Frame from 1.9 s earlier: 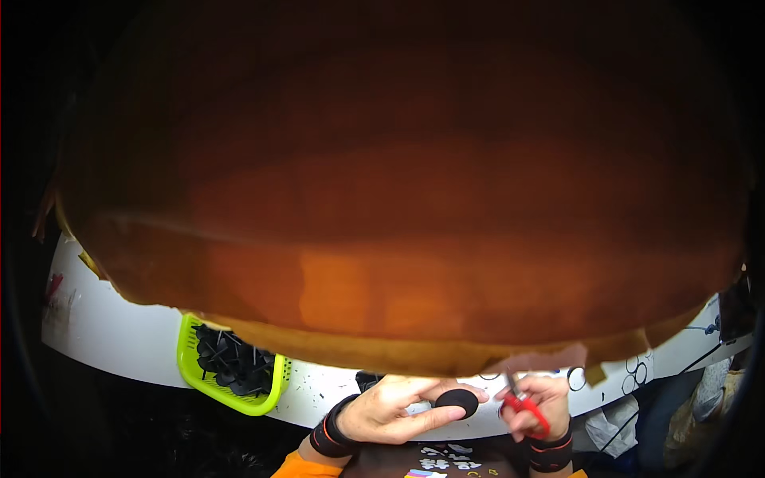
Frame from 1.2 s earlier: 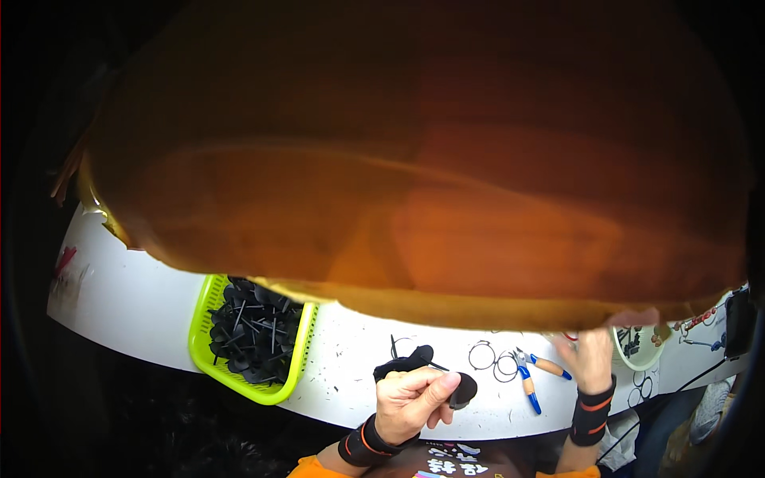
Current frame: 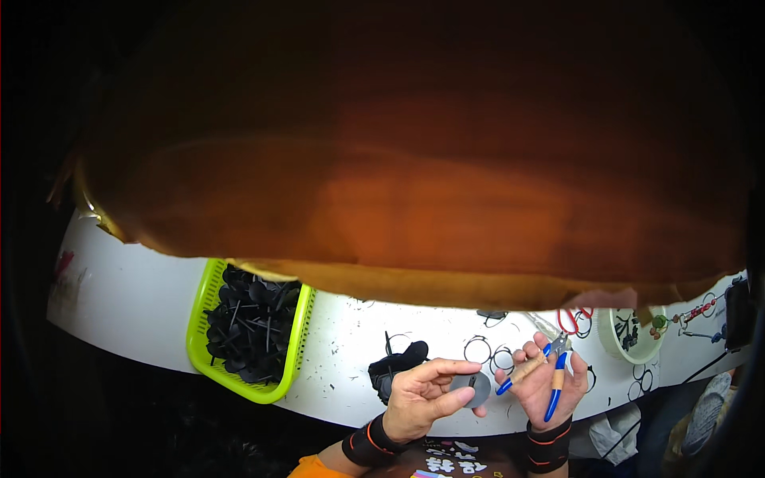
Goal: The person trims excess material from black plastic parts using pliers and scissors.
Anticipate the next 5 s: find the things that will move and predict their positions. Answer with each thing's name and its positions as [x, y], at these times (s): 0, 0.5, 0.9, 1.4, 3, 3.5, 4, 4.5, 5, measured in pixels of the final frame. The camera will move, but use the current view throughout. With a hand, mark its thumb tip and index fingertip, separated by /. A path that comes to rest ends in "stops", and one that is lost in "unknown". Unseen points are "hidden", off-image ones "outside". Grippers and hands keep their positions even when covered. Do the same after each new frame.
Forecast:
blue-handled cutting pliers: [547, 364] [482, 382] [517, 388] [545, 371] [523, 379] [511, 402] [550, 367] [470, 403] [523, 378]
black plastic disc with stem: [471, 388] [421, 380] [440, 398] [440, 397] hidden hidden hidden hidden hidden
black plastic disc with stem: hidden [453, 394] [471, 400] [475, 398] hidden hidden hidden hidden hidden
black plastic disc with stem: hidden hidden hidden hidden [494, 400] [452, 382] [404, 422] [440, 399] hidden
left hand: [465, 393]/[478, 368] [420, 394]/[424, 363] [452, 406]/[461, 389] [453, 403]/[463, 382] [274, 316]/[253, 293] [441, 392]/[450, 381] [416, 428]/[412, 420] [428, 405]/[412, 374] [310, 347]/[294, 326]
right hand: [575, 348]/[541, 338] [464, 393]/[470, 382] [483, 403]/[488, 391] [510, 384]/[517, 371] [505, 392]/[497, 402] [495, 430]/[473, 417] [539, 382]/[530, 368] [484, 407]/[478, 358] [517, 383]/[493, 370]

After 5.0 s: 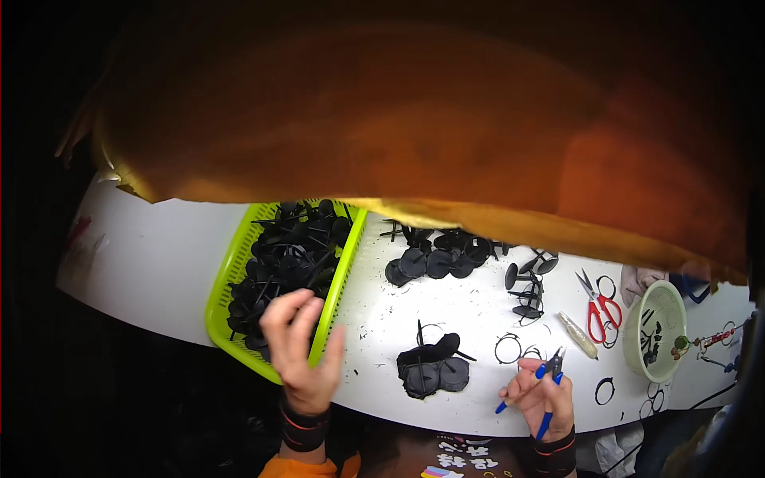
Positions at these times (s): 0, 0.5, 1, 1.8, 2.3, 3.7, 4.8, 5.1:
blue-handled cutting pliers: [546, 380] [503, 360] [516, 378] [538, 384] [495, 404] [537, 376] [508, 400] [580, 348]
bunch of black plastic parts: [433, 367] [452, 373] [471, 390] [498, 371] [528, 335] [468, 371] [471, 400] [465, 398]
left hand: [335, 329]/[321, 306] [451, 363]/[458, 343] [466, 389]/[488, 371] [445, 419]/[461, 411] [455, 406]/[462, 390] [453, 382]/[461, 364] [468, 402]/[490, 358] [456, 393]/[469, 380]
right hand: [540, 384]/[518, 368] [486, 370]/[491, 346] [491, 389]/[498, 366] [528, 411]/[511, 379] [502, 415]/[505, 367] [510, 391]/[512, 359] [490, 390]/[503, 369] [566, 350]/[577, 325]

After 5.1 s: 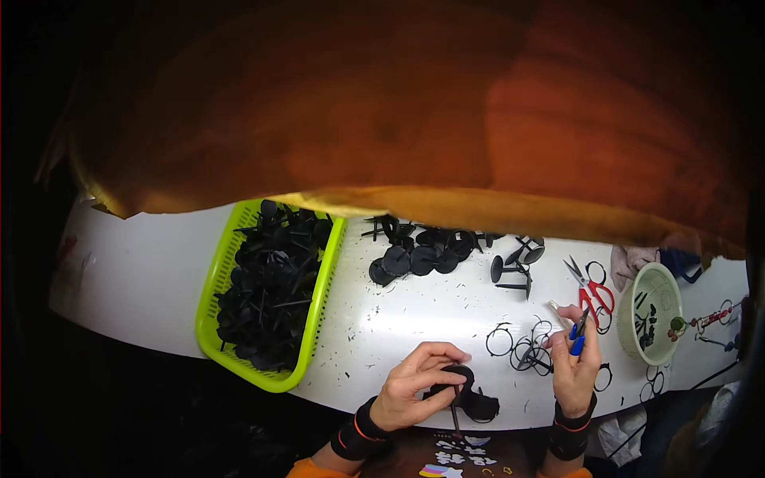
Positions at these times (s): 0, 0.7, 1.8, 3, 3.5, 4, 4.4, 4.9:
blue-handled cutting pliers: [577, 338] [507, 405] [539, 333] [563, 370] [561, 396] [578, 413] [586, 387] [540, 424]
bunch of black plastic parts: [464, 394] [462, 376] [450, 353] stops
black plastic disc with wide rim: hidden [512, 329] [514, 339] [499, 387] [503, 393] [495, 391] [506, 402] [489, 369]
thin black plastic ring scrap: hidden hidden hidden [506, 386] [521, 416] [534, 427] [551, 408] hidden
left hand: [454, 390]/[467, 376] [444, 413]/[458, 405] [445, 343]/[442, 321] [484, 392]/[496, 368] [484, 395]/[492, 372] [480, 392]/[493, 376] [490, 407]/[505, 394] [481, 384]/[478, 374]
right hand: [564, 341]/[573, 315] [510, 418]/[491, 391] [526, 333]/[532, 317] [523, 391]/[535, 362] [516, 407]/[533, 387] [524, 424]/[554, 396] [553, 410]/[570, 369] [533, 442]/[515, 406]

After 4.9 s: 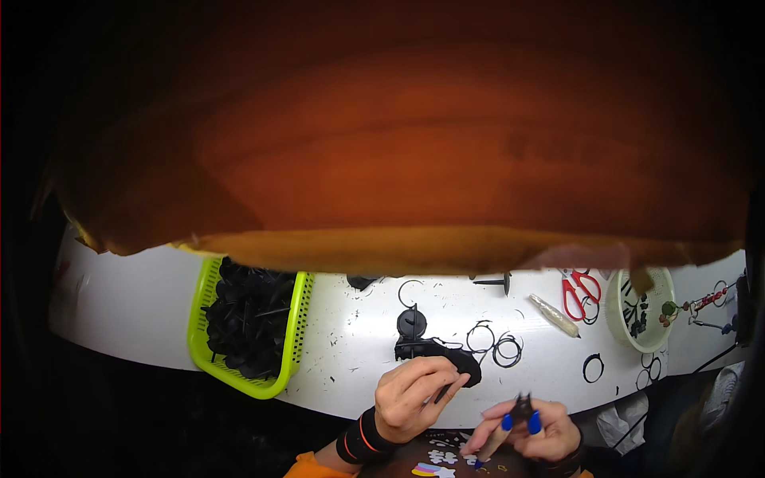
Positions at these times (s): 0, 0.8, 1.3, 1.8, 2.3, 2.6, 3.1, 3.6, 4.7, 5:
red-handled scissors: [576, 287] [576, 287] [576, 287] [576, 287] [576, 287] [576, 287] [578, 293] [579, 295] [504, 397] [506, 406]
blue-handled cutting pliers: [518, 424] [498, 406] [498, 418] [462, 441] [476, 435] [484, 419] [495, 387] [503, 360] stops
black plastic disc with wide rim: [463, 368] [460, 383] [446, 404] [439, 398] [460, 380] [457, 387] [429, 382] [442, 374] [459, 362] [470, 373]
thin black plastic ring scrap: hidden hidden hidden hidden [405, 379] [416, 377] [417, 419] [455, 396] [462, 396] [472, 403]
left hand: [461, 382]/[454, 373] [451, 400]/[443, 399] [430, 407]/[416, 392] [431, 408]/[421, 394] [452, 391]/[452, 385] [453, 407]/[457, 402] [417, 380]/[413, 354] [428, 386]/[416, 362] [460, 375]/[472, 351] [472, 381]/[481, 360]
right hand: [518, 440]/[496, 403] [511, 419]/[492, 388] [489, 431]/[480, 395] [477, 434]/[461, 408] [483, 457]/[445, 430] [493, 443]/[457, 419] [486, 382]/[498, 352] [587, 299]/[586, 289] [477, 426]/[483, 380] [471, 440]/[483, 381]

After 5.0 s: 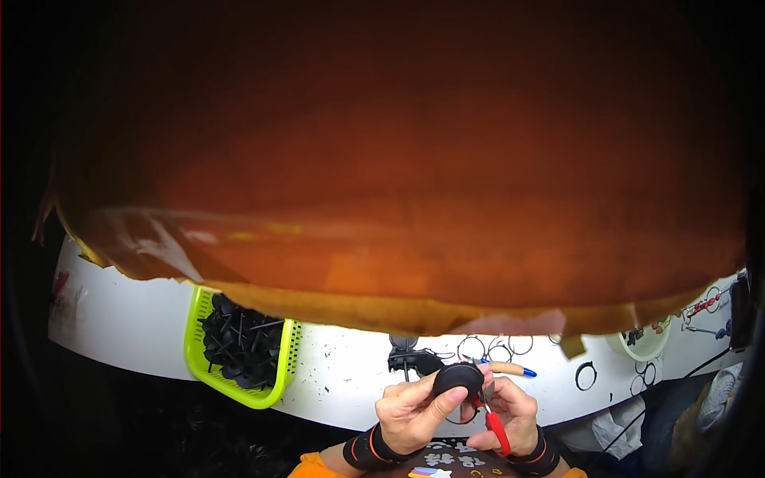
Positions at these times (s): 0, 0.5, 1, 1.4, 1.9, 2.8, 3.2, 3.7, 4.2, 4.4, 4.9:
red-handled scissors: [490, 415] [492, 413] [488, 412] [486, 414] [484, 416] [485, 421] [482, 425] [479, 427] [480, 429] [481, 431] [483, 436]
black plastic disc with wide rim: [458, 382] [463, 386] [459, 387] [458, 388] [461, 392] [461, 398] [456, 402] [455, 405] [453, 406] [452, 405] [454, 411]
left hand: [460, 391]/[468, 370] [466, 394]/[472, 373] [461, 394]/[467, 376] [459, 398]/[464, 376] [462, 402]/[461, 375] [457, 413]/[463, 388] [457, 416]/[463, 388] [462, 417]/[463, 403] [462, 415]/[461, 401] [464, 413]/[461, 402] [466, 422]/[465, 411]
right hand: [462, 447]/[472, 390] [466, 450]/[475, 390] [468, 446]/[478, 403] [477, 450]/[479, 401] [479, 456]/[478, 398] [485, 464]/[482, 401] [478, 459]/[487, 410] [477, 461]/[481, 406] [479, 462]/[484, 412] [476, 461]/[485, 415] [477, 469]/[481, 410]

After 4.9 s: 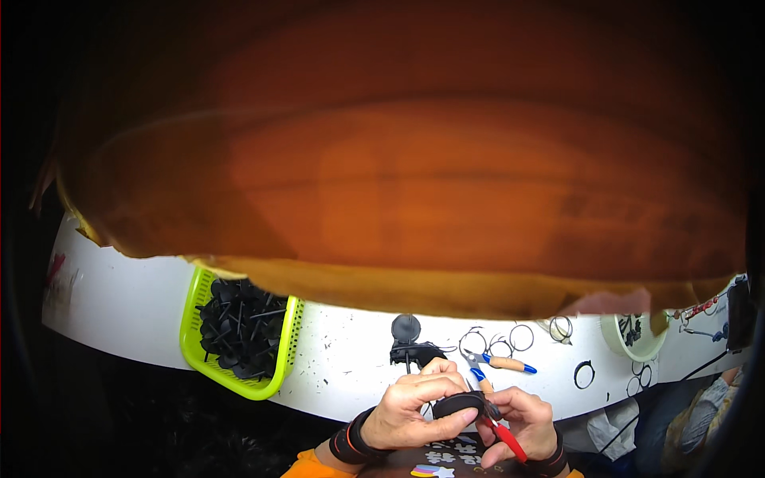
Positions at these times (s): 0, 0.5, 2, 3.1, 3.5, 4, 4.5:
red-handled scissors: [497, 427] [495, 427] [492, 416] [494, 420] [599, 321] [581, 369] [586, 358]
black plastic disc with wide rim: [459, 405] [454, 402] [459, 388] [458, 394] [452, 427] [442, 376] [434, 372]
left hand: [470, 416]/[470, 405] [468, 412]/[464, 402] [468, 400]/[458, 382] [463, 406]/[458, 386] [451, 434]/[459, 424] [440, 387]/[449, 361] [450, 393]/[445, 353]
right hand: [480, 464]/[484, 405] [477, 459]/[484, 409] [485, 448]/[474, 405] [474, 448]/[485, 411] [607, 320]/[585, 318] [574, 362]/[584, 342] [576, 373]/[581, 352]

